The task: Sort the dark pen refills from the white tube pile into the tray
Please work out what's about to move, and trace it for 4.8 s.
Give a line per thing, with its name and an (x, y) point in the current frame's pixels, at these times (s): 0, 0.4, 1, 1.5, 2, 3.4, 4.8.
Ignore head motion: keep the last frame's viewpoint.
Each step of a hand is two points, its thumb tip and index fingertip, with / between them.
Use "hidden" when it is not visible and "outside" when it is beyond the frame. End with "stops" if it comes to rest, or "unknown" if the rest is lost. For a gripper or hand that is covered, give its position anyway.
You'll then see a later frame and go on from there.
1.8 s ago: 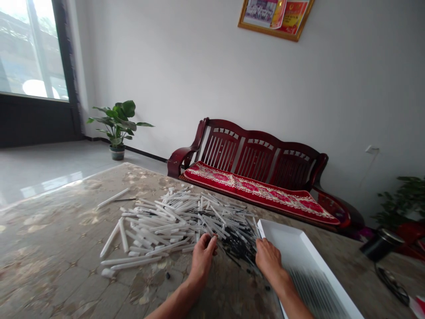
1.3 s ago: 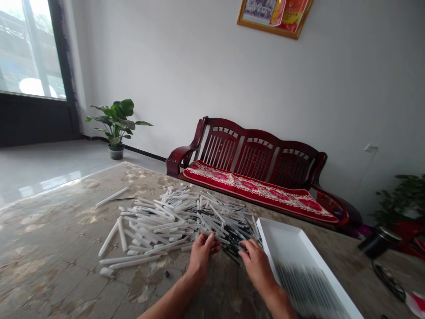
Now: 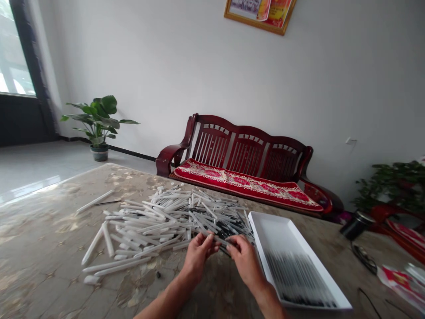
translucent pen barrel: (214, 237) (219, 238) (270, 227) (270, 241) hidden hidden hidden
left hand: (215, 234)/(213, 236) (219, 239)/(215, 238) (218, 237)/(213, 235) (218, 237)/(214, 236) (218, 239)/(215, 239) (174, 303)/(184, 269) (204, 265)/(210, 250)
right hand: (229, 247)/(226, 242) (230, 239)/(230, 236) (272, 212)/(271, 220) (266, 228)/(265, 226) unknown

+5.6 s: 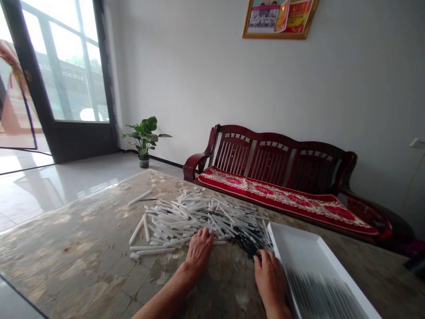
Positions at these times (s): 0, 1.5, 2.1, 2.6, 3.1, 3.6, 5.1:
translucent pen barrel: hidden (218, 236) (222, 240) (215, 231) (221, 238) (226, 242) (227, 244)
small black pen tip: hidden hidden hidden hidden (251, 259) (243, 252) (242, 254)
left hand: (207, 243)/(213, 243) (218, 233)/(217, 236) (225, 237)/(222, 240) (216, 230)/(213, 232) (223, 237)/(221, 237) (227, 239)/(224, 239) (229, 241)/(226, 243)
right hand: (258, 256)/(257, 253) (254, 255)/(251, 249) (248, 256)/(243, 251) (262, 260)/(256, 254) (254, 259)/(250, 262) (244, 253)/(245, 251) (243, 253)/(244, 250)

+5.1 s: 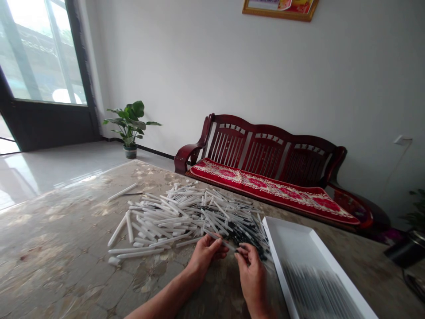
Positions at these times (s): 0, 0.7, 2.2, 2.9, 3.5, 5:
translucent pen barrel: (221, 242) (222, 243) (222, 244) (231, 240) (233, 240) (226, 250)
left hand: (224, 239)/(220, 240) (225, 240)/(221, 241) (225, 241)/(222, 243) (202, 231)/(200, 228) (204, 230)/(207, 229) (218, 241)/(214, 239)
right hand: (238, 251)/(239, 247) (239, 252)/(236, 255) (236, 252)/(234, 265) (238, 250)/(233, 253) (242, 251)/(239, 247) (238, 255)/(233, 259)

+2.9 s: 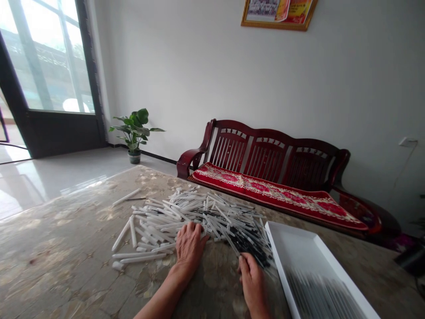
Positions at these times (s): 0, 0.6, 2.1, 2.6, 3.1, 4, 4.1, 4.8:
translucent pen barrel: (233, 245) (235, 245) (228, 255) (259, 248) (294, 288) hidden hidden hidden
left hand: (204, 236)/(202, 233) (206, 235)/(209, 233) (220, 246)/(216, 244) (211, 231)/(215, 227) (199, 223)/(201, 223) (205, 230)/(209, 235) (206, 231)/(210, 235) (218, 233)/(217, 239)
right hand: (241, 256)/(235, 258) (245, 257)/(241, 253) (240, 261)/(235, 265) (273, 270)/(267, 268) (309, 309)/(307, 314) (233, 243)/(230, 236) (233, 242)/(230, 234) (243, 250)/(238, 246)

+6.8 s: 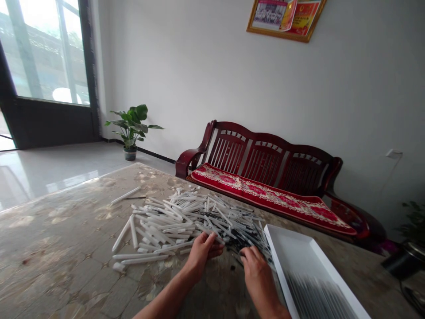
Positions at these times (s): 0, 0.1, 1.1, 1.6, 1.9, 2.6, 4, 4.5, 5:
translucent pen barrel: (212, 238) (213, 240) (213, 239) (216, 242) (218, 244) (219, 244) (221, 247) (221, 247) (232, 245)
small black pen tip: (232, 268) (232, 268) (236, 260) (238, 249) (236, 248) (236, 251) hidden hidden hidden
left hand: (219, 231)/(215, 238) (220, 232)/(216, 239) (221, 237)/(217, 239) (224, 244)/(219, 242) (226, 244)/(220, 243) (227, 245)/(221, 245) (230, 247)/(224, 248) (230, 247)/(224, 249) (222, 246)/(219, 242)
right hand: (246, 258)/(238, 257) (242, 258)/(235, 255) (238, 264)/(232, 264) (237, 250)/(235, 248) (235, 250)/(234, 248) (236, 252)/(233, 253) (236, 252)/(233, 262) (237, 251)/(232, 263) (246, 251)/(239, 263)

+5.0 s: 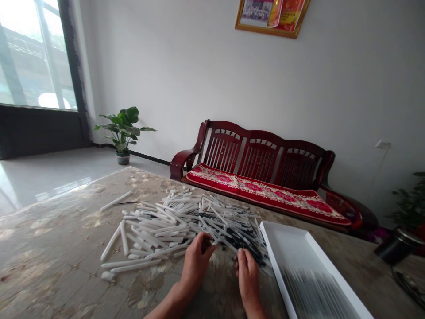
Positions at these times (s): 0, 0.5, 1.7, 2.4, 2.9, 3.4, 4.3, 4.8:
translucent pen barrel: (227, 244) (224, 247) (213, 239) (214, 239) (216, 241) (235, 242) hidden hidden
left hand: (216, 245)/(213, 242) (208, 233)/(206, 235) (205, 228)/(203, 231) (212, 235)/(210, 237) (217, 240)/(215, 240) (221, 246)/(216, 245) (215, 240)/(212, 241) (204, 231)/(201, 231)
right hand: (240, 249)/(235, 262) (234, 252)/(232, 247) (225, 234)/(226, 232) (223, 236)/(224, 238) (222, 240)/(224, 238) (236, 240)/(235, 240) (346, 286)/(338, 279) (335, 278)/(324, 274)

